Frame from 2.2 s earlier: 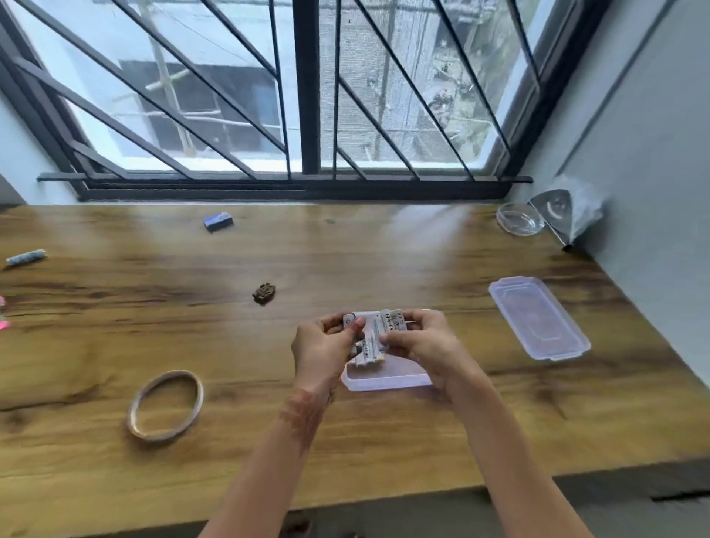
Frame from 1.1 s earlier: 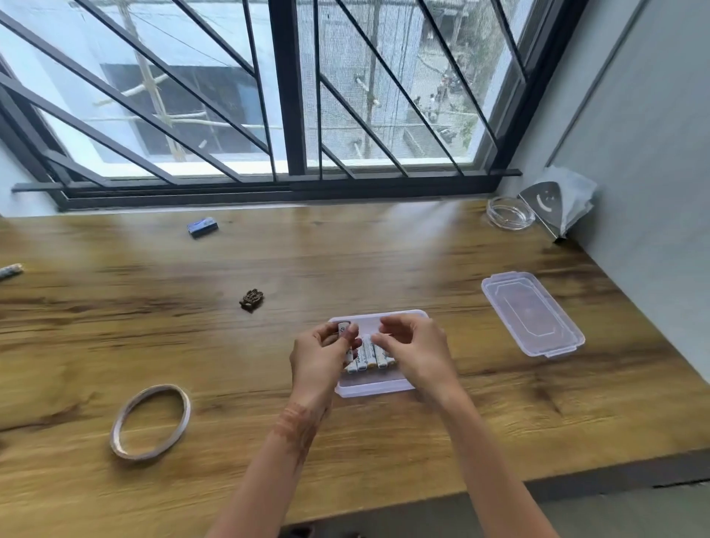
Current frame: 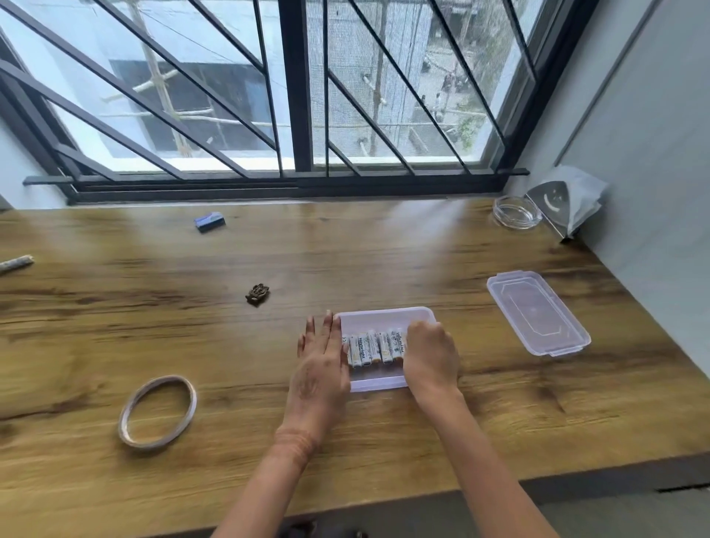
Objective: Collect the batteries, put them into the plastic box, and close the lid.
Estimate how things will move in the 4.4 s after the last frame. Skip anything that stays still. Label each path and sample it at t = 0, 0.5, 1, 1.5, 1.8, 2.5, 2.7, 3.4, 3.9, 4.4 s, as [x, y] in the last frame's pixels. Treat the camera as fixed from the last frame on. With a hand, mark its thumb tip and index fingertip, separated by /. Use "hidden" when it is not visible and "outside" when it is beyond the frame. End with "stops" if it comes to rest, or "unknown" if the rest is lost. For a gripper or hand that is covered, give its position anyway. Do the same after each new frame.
white AA battery: [14, 264] [14, 264] [14, 264] [14, 264] [11, 264] [3, 265] [27, 278] [243, 301] [381, 354] [365, 369]
white AA battery: hidden outside outside outside outside outside [1, 267] [238, 301] [375, 359] [367, 378]
left hand: [339, 339]/[330, 304] [320, 341]/[297, 307] [117, 310]/[91, 284] outside outside outside [1, 260]/[7, 252] [236, 299]/[241, 274] [382, 393]/[335, 301] [386, 392]/[345, 308]
right hand: [428, 340]/[411, 339] [372, 316]/[364, 311] [147, 303]/[151, 304] outside [11, 283]/[0, 276] outside [30, 269]/[30, 265] [234, 308]/[238, 289] [383, 366]/[366, 357] [395, 357]/[374, 352]

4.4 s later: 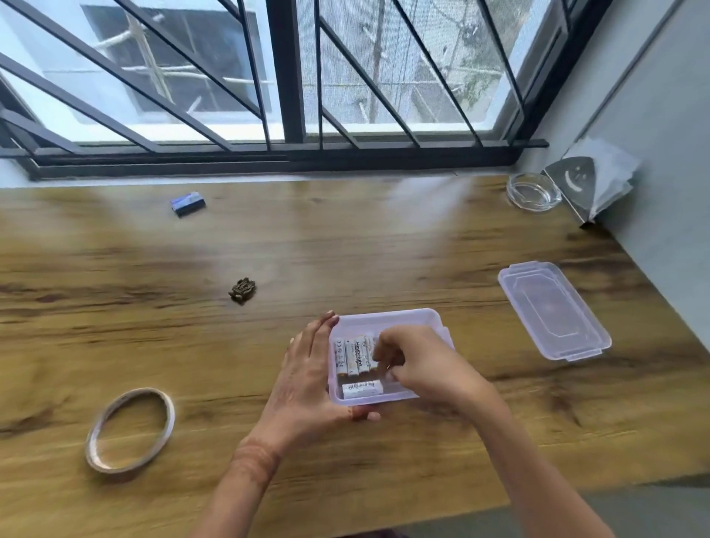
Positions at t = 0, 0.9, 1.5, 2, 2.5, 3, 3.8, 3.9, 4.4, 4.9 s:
translucent plastic lid: [554, 311] [554, 311] [430, 260] [389, 355] [388, 352] [384, 351] [384, 353] [383, 352] [376, 355] [384, 350]
left hand: [387, 416]/[340, 311] [378, 418]/[342, 310] [380, 422]/[329, 311] [349, 361]/[322, 324] [344, 352]/[326, 331] [341, 351]/[317, 317] [450, 348]/[417, 292] [451, 350]/[420, 294] [452, 346]/[416, 295] [392, 335]/[367, 302]
right hand: [396, 368]/[373, 361] [524, 341]/[534, 326] [508, 246]/[491, 240] [406, 295]/[400, 302] [439, 310]/[435, 312] [461, 331]/[450, 331] [478, 366]/[478, 345] [471, 375]/[476, 346] [464, 386]/[464, 343] [451, 342]/[443, 317]

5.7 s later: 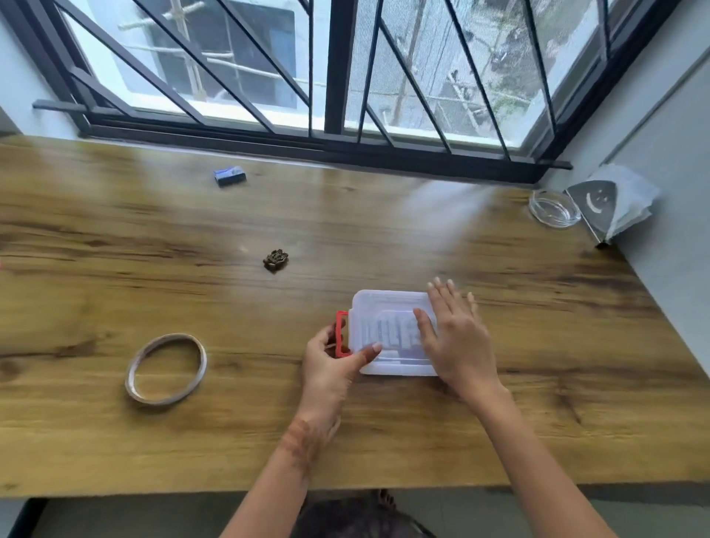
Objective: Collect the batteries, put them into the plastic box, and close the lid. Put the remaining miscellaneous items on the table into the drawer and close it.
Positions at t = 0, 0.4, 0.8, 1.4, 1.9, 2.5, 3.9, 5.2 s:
bunch of white batteries: [393, 332] [393, 332] [393, 332] [417, 325] [585, 292] [665, 276] outside hidden
clear plastic box with red latches: [402, 335] [402, 335] [402, 335] [428, 332] [588, 298] [646, 285] [614, 270] [614, 270]
translucent plastic lid: [402, 331] [402, 331] [402, 331] [430, 325] [602, 289] [678, 275] outside hidden
left hand: [386, 350]/[357, 324] [371, 338]/[344, 303] [373, 337]/[344, 301] [390, 336]/[376, 295] [541, 272]/[558, 248] [605, 245]/[633, 241] [514, 278]/[519, 270] [19, 523]/[115, 490]
right hand: [419, 310]/[431, 289] [423, 310]/[432, 290] [440, 305]/[457, 283] [483, 343]/[490, 326] [660, 330]/[656, 313] [657, 312]/[688, 306] [565, 302]/[609, 270] [233, 501]/[192, 500]

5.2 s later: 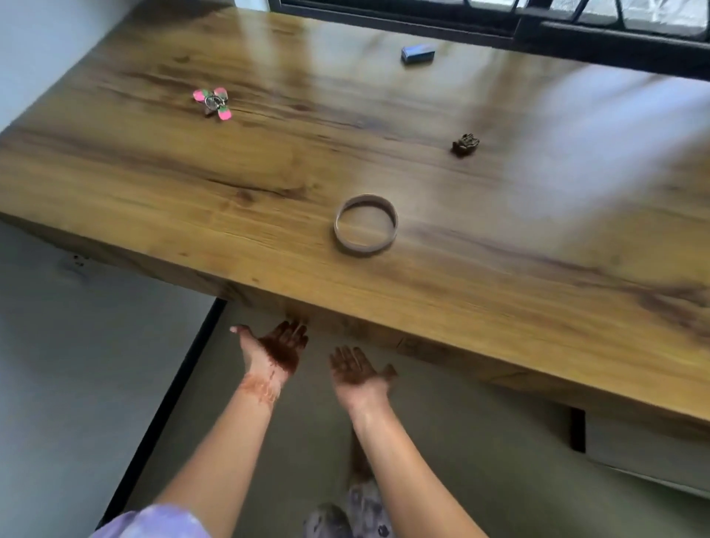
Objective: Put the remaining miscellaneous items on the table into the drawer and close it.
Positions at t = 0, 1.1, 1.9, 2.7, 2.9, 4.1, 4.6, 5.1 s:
thin tape roll: [366, 224] [366, 224] [366, 224] [366, 224] [366, 224] [366, 224] [352, 235] [298, 379]
wooden drawer: [211, 288] [168, 338] [103, 429] [90, 425] [83, 441] [128, 369] stops
left hand: [240, 320]/[292, 324] [188, 374]/[262, 376] [167, 497]/[192, 483] [154, 489]/[168, 435] [133, 515]/[158, 458] [240, 259]/[233, 201] [244, 247]/[233, 212] [240, 249]/[234, 216]
right hand: [385, 361]/[347, 350] [361, 426]/[325, 407] outside/[247, 528] [208, 506]/[239, 472] [202, 534]/[230, 494] [323, 243]/[388, 207] [308, 237]/[369, 213] [253, 385]/[315, 344]

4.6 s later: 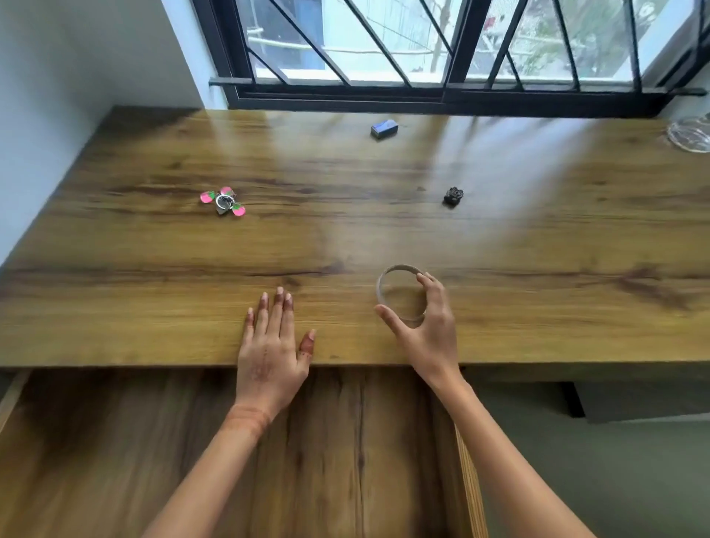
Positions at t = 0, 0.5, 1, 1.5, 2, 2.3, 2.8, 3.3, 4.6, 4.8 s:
thin tape roll: [403, 294] [382, 439] [384, 434] stops
pink strawberry keychain: [224, 202] [224, 202] [224, 202] [224, 202] [254, 258] [275, 297] [255, 369] [233, 450] hidden hidden
dark flower-shaped ornament: [453, 196] [453, 196] [453, 196] [453, 196] hidden hidden hidden [293, 441] hidden hidden
left hand: [312, 330]/[282, 299] [308, 333]/[284, 303] [302, 311]/[284, 302] [258, 216]/[247, 191] [239, 217]/[251, 220] [266, 295]/[274, 280] [230, 442]/[247, 420] [218, 449]/[243, 429] [291, 224]/[266, 192] [290, 223]/[267, 191]
right hand: [378, 307]/[415, 272] [355, 459]/[393, 400] [357, 415]/[374, 391] [424, 209]/[443, 189] [435, 226]/[425, 222] [381, 318]/[372, 281] [309, 457]/[289, 424] [291, 461]/[286, 439] [372, 132]/[384, 127] [377, 133]/[386, 132]

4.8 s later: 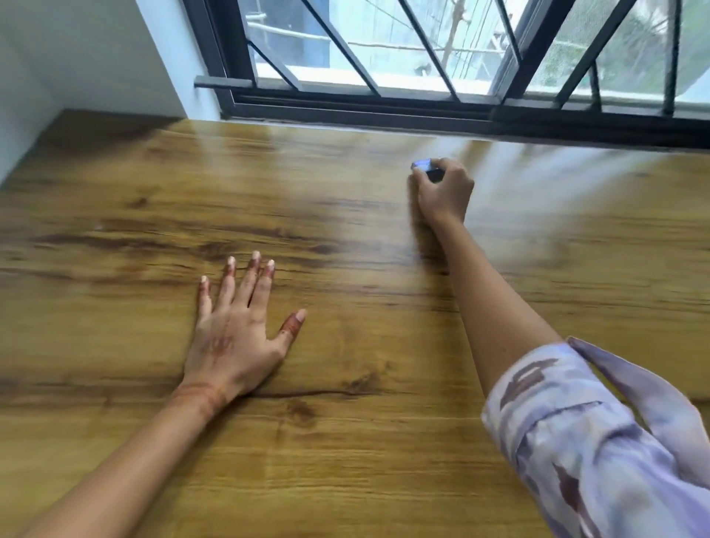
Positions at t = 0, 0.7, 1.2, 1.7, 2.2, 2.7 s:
small blue eraser: [427, 169] [258, 484] outside outside outside hidden
left hand: [301, 310]/[267, 252] outside/[104, 504] outside outside outside outside/[91, 509]
right hand: [418, 165]/[429, 163] outside/[252, 499] outside outside outside outside/[268, 530]

